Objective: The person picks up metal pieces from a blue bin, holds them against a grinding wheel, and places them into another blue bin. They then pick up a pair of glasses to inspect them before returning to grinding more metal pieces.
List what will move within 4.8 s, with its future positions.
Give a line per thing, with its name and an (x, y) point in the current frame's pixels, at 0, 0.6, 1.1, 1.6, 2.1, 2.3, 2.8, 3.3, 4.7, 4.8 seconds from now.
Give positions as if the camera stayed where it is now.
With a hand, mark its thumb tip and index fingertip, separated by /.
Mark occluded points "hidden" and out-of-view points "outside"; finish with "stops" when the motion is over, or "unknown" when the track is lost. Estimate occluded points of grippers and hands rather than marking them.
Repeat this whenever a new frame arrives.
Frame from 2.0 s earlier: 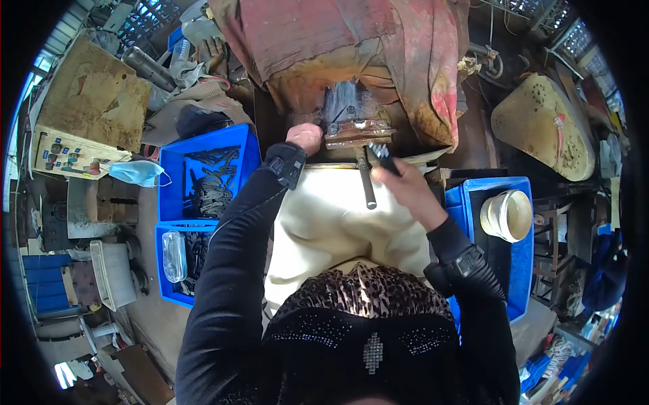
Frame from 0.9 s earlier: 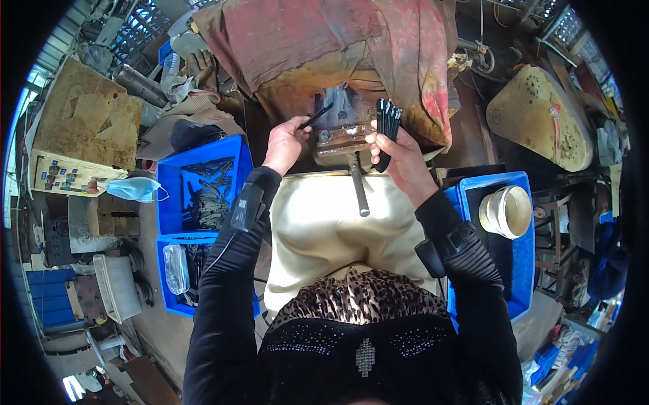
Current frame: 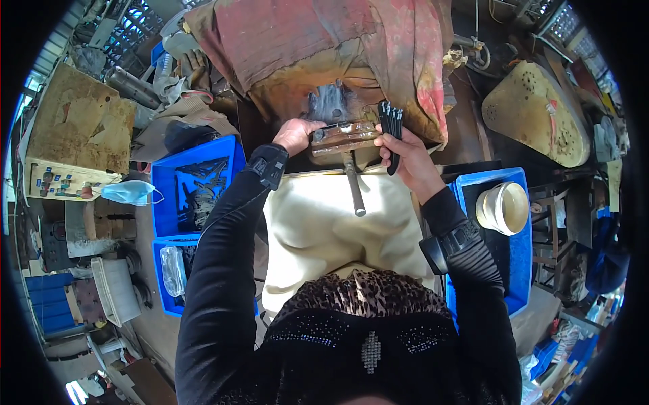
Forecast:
bundle of black metal strips: (390, 132) (400, 129) (402, 122) (400, 120) (400, 121) (392, 129) (490, 231) hidden hidden hidden
hinged metal grinding jig with lever handle: (346, 149) (346, 149) (336, 120) (334, 95) stops
black metal blade strip: (331, 126) (324, 129) hidden hidden hidden hidden (316, 114) hidden hidden hidden
left hand: (313, 134)/(325, 125) (337, 181)/(355, 162) (351, 143)/(352, 126) (328, 44)/(321, 34) (328, 62)/(323, 60) (373, 117)/(374, 120) (317, 120)/(321, 126) (321, 127)/(315, 126) (316, 131)/(308, 128) (317, 131)/(309, 128)
right hand: (389, 135)/(380, 126) (393, 134)/(389, 124) (395, 126)/(393, 119) (394, 125)/(393, 118) (394, 128)/(392, 121) (390, 137)/(386, 129) (484, 239)/(484, 243) (476, 270)/(476, 273) (495, 205)/(496, 206) (495, 209)/(497, 210)

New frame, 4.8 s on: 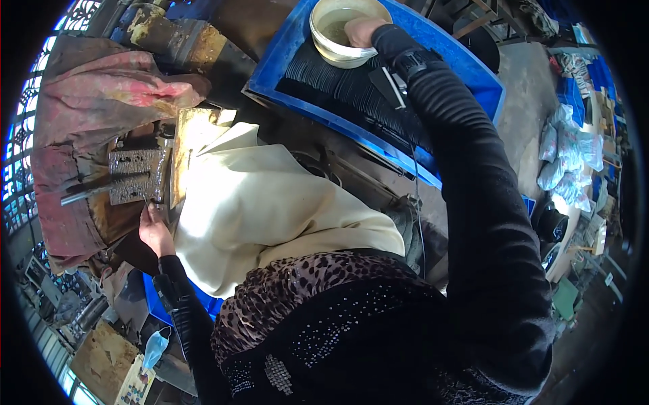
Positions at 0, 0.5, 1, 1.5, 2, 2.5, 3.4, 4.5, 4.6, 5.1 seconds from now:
black metal blade strip: hidden hidden hidden hidden hidden (135, 219) (108, 224) hidden hidden hidden
left hand: (152, 205)/(151, 204) (148, 206)/(147, 205) (145, 203)/(145, 202) (147, 203)/(146, 202) (150, 202)/(151, 201) (145, 225)/(134, 221) (126, 227)/(114, 225) (238, 317)/(237, 314) (238, 310)/(236, 307) (239, 314)/(233, 315)
right hand: (348, 40)/(353, 38) (419, 106)/(418, 102) (425, 159)/(425, 151) (424, 167)/(425, 166) (398, 127)/(401, 124) (73, 187)/(74, 162) (114, 230)/(122, 230) (66, 137)/(66, 121) (66, 137)/(66, 121) (68, 168)/(66, 157)

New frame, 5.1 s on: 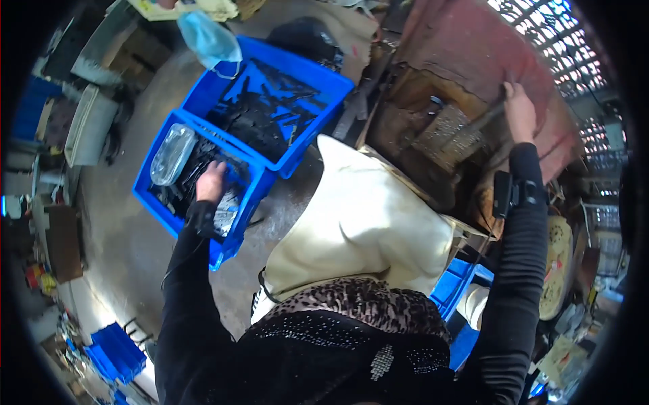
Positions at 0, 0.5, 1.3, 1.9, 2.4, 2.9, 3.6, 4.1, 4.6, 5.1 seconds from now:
hinged metal grinding jig with lever handle: (456, 134) (453, 153) (434, 180) (434, 180) (433, 182) (430, 183) (461, 165) (465, 139) stops
black metal blade strip: hidden hidden (412, 242) (409, 242) (408, 249) (403, 254) (473, 142) (499, 76) (506, 80) (506, 80)
black metal blade strip: hidden hidden (428, 131) (427, 130) (427, 129) (424, 129) (428, 101) (424, 110) (421, 113) (420, 115)
left hand: (223, 179)/(223, 170) (196, 196)/(194, 198) (410, 133)/(425, 132) (405, 138)/(403, 138) (412, 140)/(410, 139) (410, 141)/(410, 139) (410, 125)/(422, 116) (392, 134)/(418, 119) stops
right hand: (507, 88)/(510, 84) (496, 152)/(498, 148) (419, 247)/(423, 240) (417, 248)/(421, 238) (415, 249)/(421, 241) (412, 253)/(418, 244) (469, 189)/(477, 178) (501, 85)/(503, 87) (504, 86)/(507, 92) (502, 86)/(506, 92)

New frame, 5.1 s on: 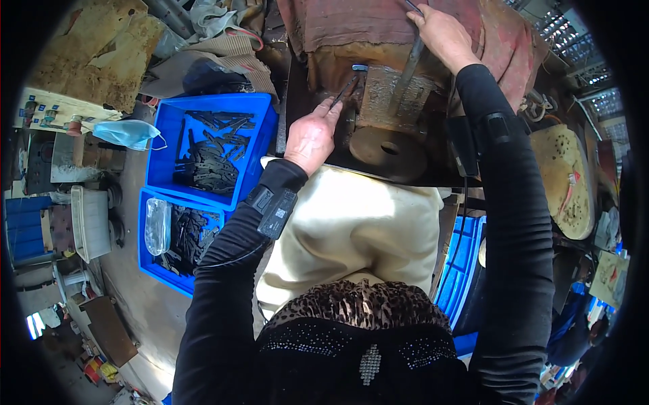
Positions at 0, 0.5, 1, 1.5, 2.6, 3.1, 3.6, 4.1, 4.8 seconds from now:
hinged metal grinding jig with lever handle: (399, 95) (400, 95) (405, 94) (403, 152) (403, 166) (403, 158) (403, 157) (401, 155) (404, 102)
black metal blade strip: (414, 7) (411, 5) (414, 6) (385, 218) (446, 144) (415, 223) (389, 236) (384, 238) (427, 27)
black metal blade strip: (340, 95) (338, 95) (342, 95) hidden hidden (368, 104) (380, 120) (379, 124) hidden
left hand: (325, 128)/(338, 104) (325, 126)/(337, 104) (327, 125)/(338, 104) (335, 115)/(350, 100) (381, 148)/(376, 149) (342, 118)/(364, 101) (353, 121)/(373, 119) (350, 123)/(372, 119) (334, 127)/(339, 119)
right hand: (411, 15)/(422, 20) (412, 13)/(419, 7) (415, 16)/(422, 17) (405, 220)/(402, 209) (444, 131)/(427, 127) (399, 228)/(398, 203) (396, 239)/(392, 223) (393, 237)/(392, 220) (420, 36)/(426, 32)

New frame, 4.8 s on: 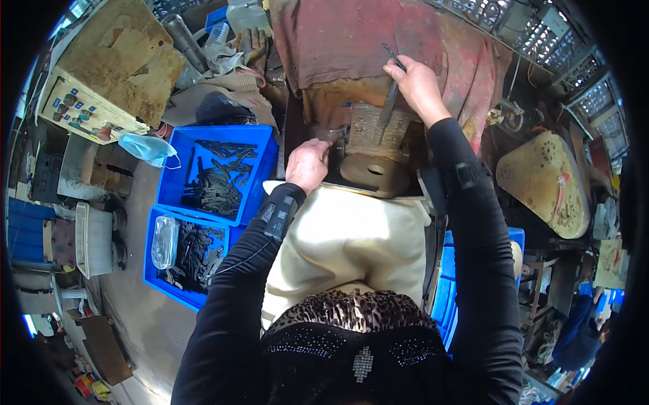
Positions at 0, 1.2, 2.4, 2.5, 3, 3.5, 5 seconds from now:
hinged metal grinding jig with lever handle: (381, 126) (383, 109) stops
black metal blade strip: (394, 59) (384, 127) (372, 143) (370, 144) (359, 143) (346, 138) (328, 139)
black metal blade strip: hidden (369, 120) (355, 139) (354, 139) (351, 140) (339, 136) (321, 138)
left hand: (324, 151)/(329, 145) (362, 124)/(369, 118) (345, 140)/(358, 132) (344, 141)/(357, 132) (345, 143)/(358, 133) (335, 142)/(342, 137) (320, 146)/(325, 141)
right hand: (388, 67)/(395, 63) (380, 139)/(374, 128) (362, 156)/(363, 143) (362, 156)/(364, 142) (357, 153)/(360, 147) (351, 150)/(348, 153) (334, 153)/(333, 158)

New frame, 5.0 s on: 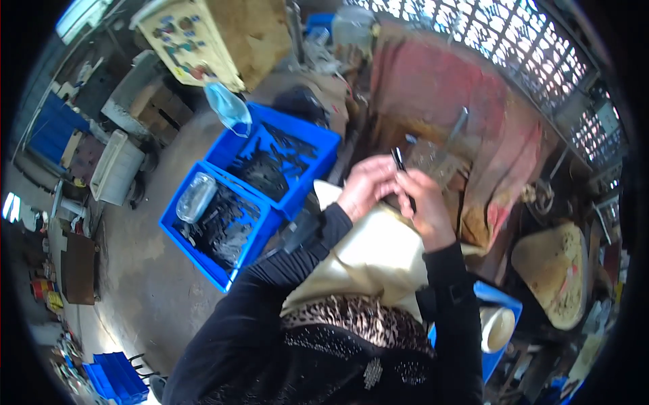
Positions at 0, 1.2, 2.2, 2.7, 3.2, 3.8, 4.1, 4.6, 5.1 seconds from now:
black metal blade strip: (401, 165) (424, 154) (452, 200) (453, 203) (431, 198) (416, 185) (411, 174) (405, 176) (400, 177)
black metal blade strip: (396, 162) (417, 151) (449, 188) hidden hidden (399, 180) hidden hidden hidden
red-framed eyeglasses: hidden outside (469, 182) (476, 193) (453, 179) (460, 249) (437, 272) (416, 279) (333, 48)
left hand: (391, 169)/(395, 167) outside (414, 181)/(430, 176) (415, 188)/(435, 184) (386, 183)/(405, 176) (320, 269)/(320, 254) (305, 279)/(301, 267) (305, 298)/(323, 285) (228, 76)/(228, 55)
right hand: (401, 178)/(399, 182) (421, 165)/(424, 168) (441, 196)/(442, 191) (445, 200)/(440, 195) (427, 194)/(415, 193) (411, 192)/(392, 188) (412, 193)/(385, 190) (389, 197)/(374, 188) (405, 175)/(390, 177)

